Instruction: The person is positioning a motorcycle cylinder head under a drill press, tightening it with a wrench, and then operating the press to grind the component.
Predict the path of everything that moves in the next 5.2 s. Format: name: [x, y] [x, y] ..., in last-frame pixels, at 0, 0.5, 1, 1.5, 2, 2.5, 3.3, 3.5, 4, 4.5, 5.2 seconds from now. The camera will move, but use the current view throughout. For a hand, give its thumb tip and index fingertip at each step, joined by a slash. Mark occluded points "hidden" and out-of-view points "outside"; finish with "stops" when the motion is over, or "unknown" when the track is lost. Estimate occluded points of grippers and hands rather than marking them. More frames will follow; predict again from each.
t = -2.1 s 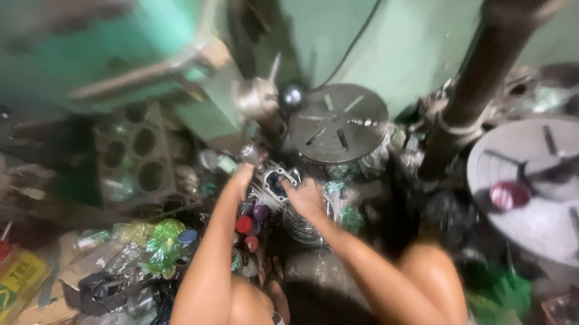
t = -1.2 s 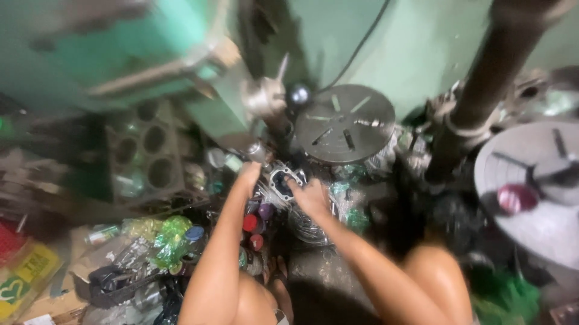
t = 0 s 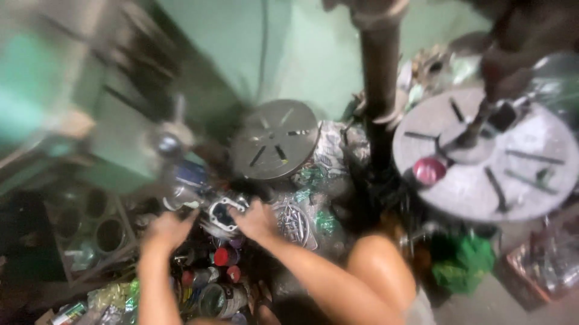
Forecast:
silver motorcycle cylinder head: [223, 217] [222, 211] [224, 208] [224, 209] [226, 210] [218, 216] [226, 214] [225, 213] [222, 214] [222, 213] [212, 214]
left hand: [198, 211]/[179, 233] [408, 185]/[409, 166] [432, 178]/[421, 177] [421, 176]/[420, 160] [202, 225]/[189, 221] [190, 222]/[221, 214] [203, 186]/[208, 194] [204, 190]/[205, 197] [199, 192]/[198, 198] [199, 196]/[202, 198] [189, 196]/[197, 194]
right hand: [224, 213]/[243, 218] [228, 208]/[240, 214] [228, 204]/[243, 214] [224, 205]/[240, 212] [230, 208]/[249, 210] [220, 209]/[247, 206] [217, 212]/[248, 207] [215, 212]/[247, 207] [207, 214]/[241, 212] stops

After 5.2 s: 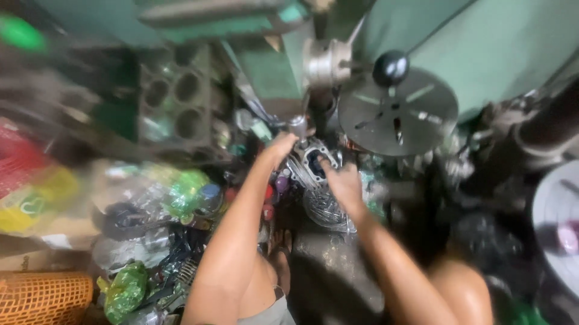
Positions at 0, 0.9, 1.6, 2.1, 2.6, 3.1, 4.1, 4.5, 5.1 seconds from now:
left hand: [305, 135]/[305, 135] [300, 136]/[291, 138] [291, 139]/[290, 142] [294, 156]/[295, 135] [313, 143]/[314, 136] [315, 135]/[311, 138] [316, 135]/[308, 133] [315, 129]/[308, 121] [313, 136]/[309, 130]
right hand: [313, 159]/[331, 175] [324, 171]/[349, 179] [329, 169]/[340, 189] [325, 168]/[338, 183] [330, 170]/[342, 180] [332, 170]/[339, 181] [327, 170]/[339, 180] stops

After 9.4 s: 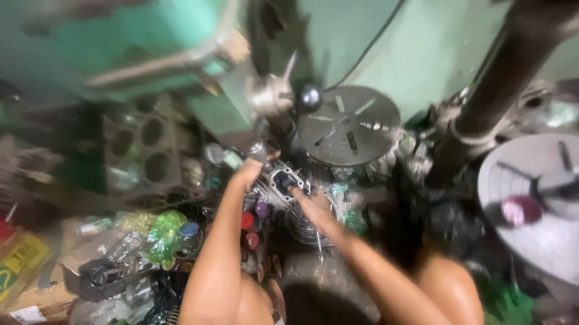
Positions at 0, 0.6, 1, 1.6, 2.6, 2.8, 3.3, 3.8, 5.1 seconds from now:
left hand: [280, 154]/[269, 149] [284, 152]/[270, 148] [283, 157]/[271, 153] [281, 153]/[272, 150] [279, 151]/[271, 152] [279, 151]/[271, 150] [281, 152]/[270, 151] [258, 157]/[254, 166] [263, 160]/[257, 169]

